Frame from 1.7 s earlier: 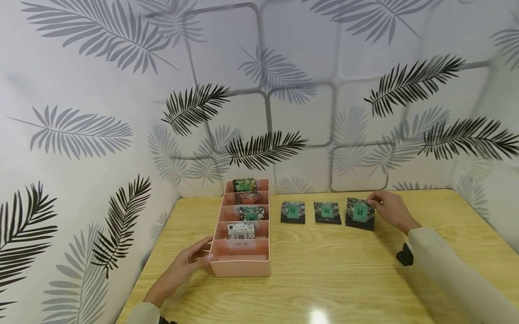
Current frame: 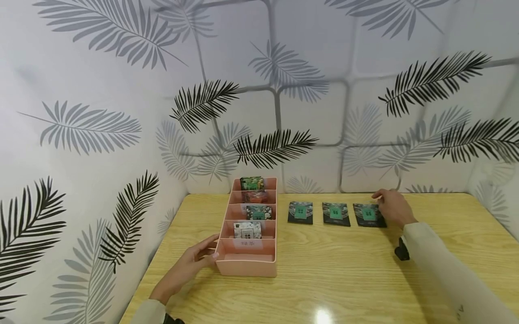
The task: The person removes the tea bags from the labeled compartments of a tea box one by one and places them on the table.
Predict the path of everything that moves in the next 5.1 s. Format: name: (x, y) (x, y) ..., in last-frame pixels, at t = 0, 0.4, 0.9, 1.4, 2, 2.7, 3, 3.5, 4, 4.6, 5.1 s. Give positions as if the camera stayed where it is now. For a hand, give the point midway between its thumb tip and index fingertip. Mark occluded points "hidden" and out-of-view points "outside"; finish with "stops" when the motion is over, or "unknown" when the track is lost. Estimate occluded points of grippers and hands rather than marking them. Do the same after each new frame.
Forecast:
right hand: (368, 196) (362, 194) (353, 193) (341, 194) (326, 200) (304, 203) (295, 205) (279, 209) (267, 216) (262, 224) (254, 221)

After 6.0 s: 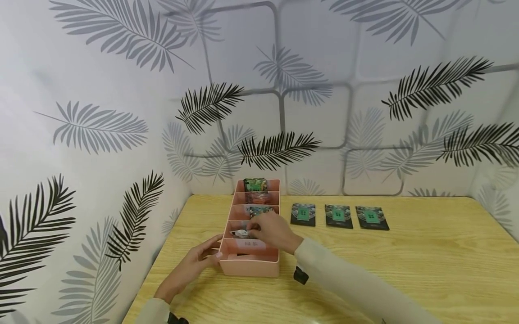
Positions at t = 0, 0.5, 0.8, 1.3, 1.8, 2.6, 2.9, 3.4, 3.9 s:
white and black tea bag: (242, 233) (244, 233) (249, 229) (257, 222) (267, 215) (286, 215) (298, 213) (319, 211) (344, 214)
right hand: (250, 227) (252, 224) (256, 217) (264, 209) (276, 203) (294, 202) (304, 201) (326, 199) (349, 201)

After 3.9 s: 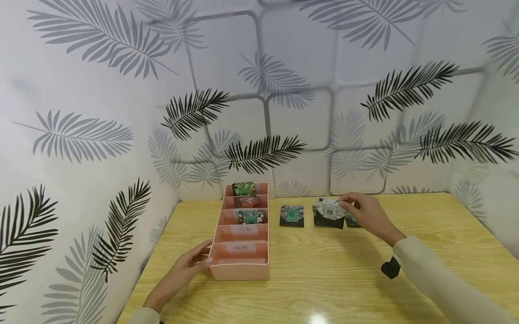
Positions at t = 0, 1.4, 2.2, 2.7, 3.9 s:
white and black tea bag: (330, 213) (378, 212) (390, 217) stops
right hand: (334, 200) (377, 196) (386, 199) stops

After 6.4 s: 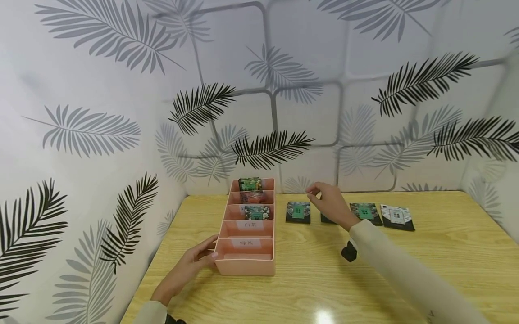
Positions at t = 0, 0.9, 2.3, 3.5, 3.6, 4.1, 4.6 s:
right hand: (304, 192) (275, 201) (266, 207) (257, 210) (258, 210) (261, 207) (265, 197)

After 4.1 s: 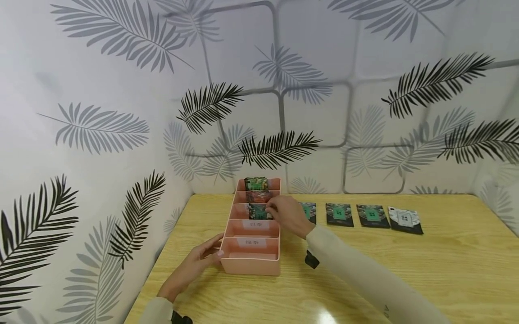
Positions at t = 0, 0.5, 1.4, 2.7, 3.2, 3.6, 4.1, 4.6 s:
black and teal floral tea bag: (259, 212) (263, 206) (278, 201) (303, 217) (307, 228) (307, 236) (306, 240) (306, 240)
right hand: (266, 206) (271, 196) (287, 189) (310, 202) (312, 212) (312, 219) (310, 223) (309, 224)

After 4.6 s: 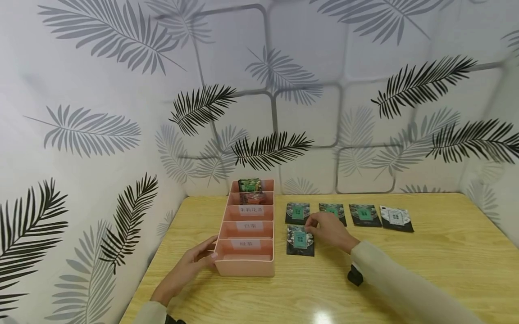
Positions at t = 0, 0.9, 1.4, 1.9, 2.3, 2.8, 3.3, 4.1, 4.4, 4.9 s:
right hand: (303, 224) (303, 225) (305, 219) (301, 210) (293, 204) (279, 201) (267, 198) (262, 193) (262, 193) (258, 196)

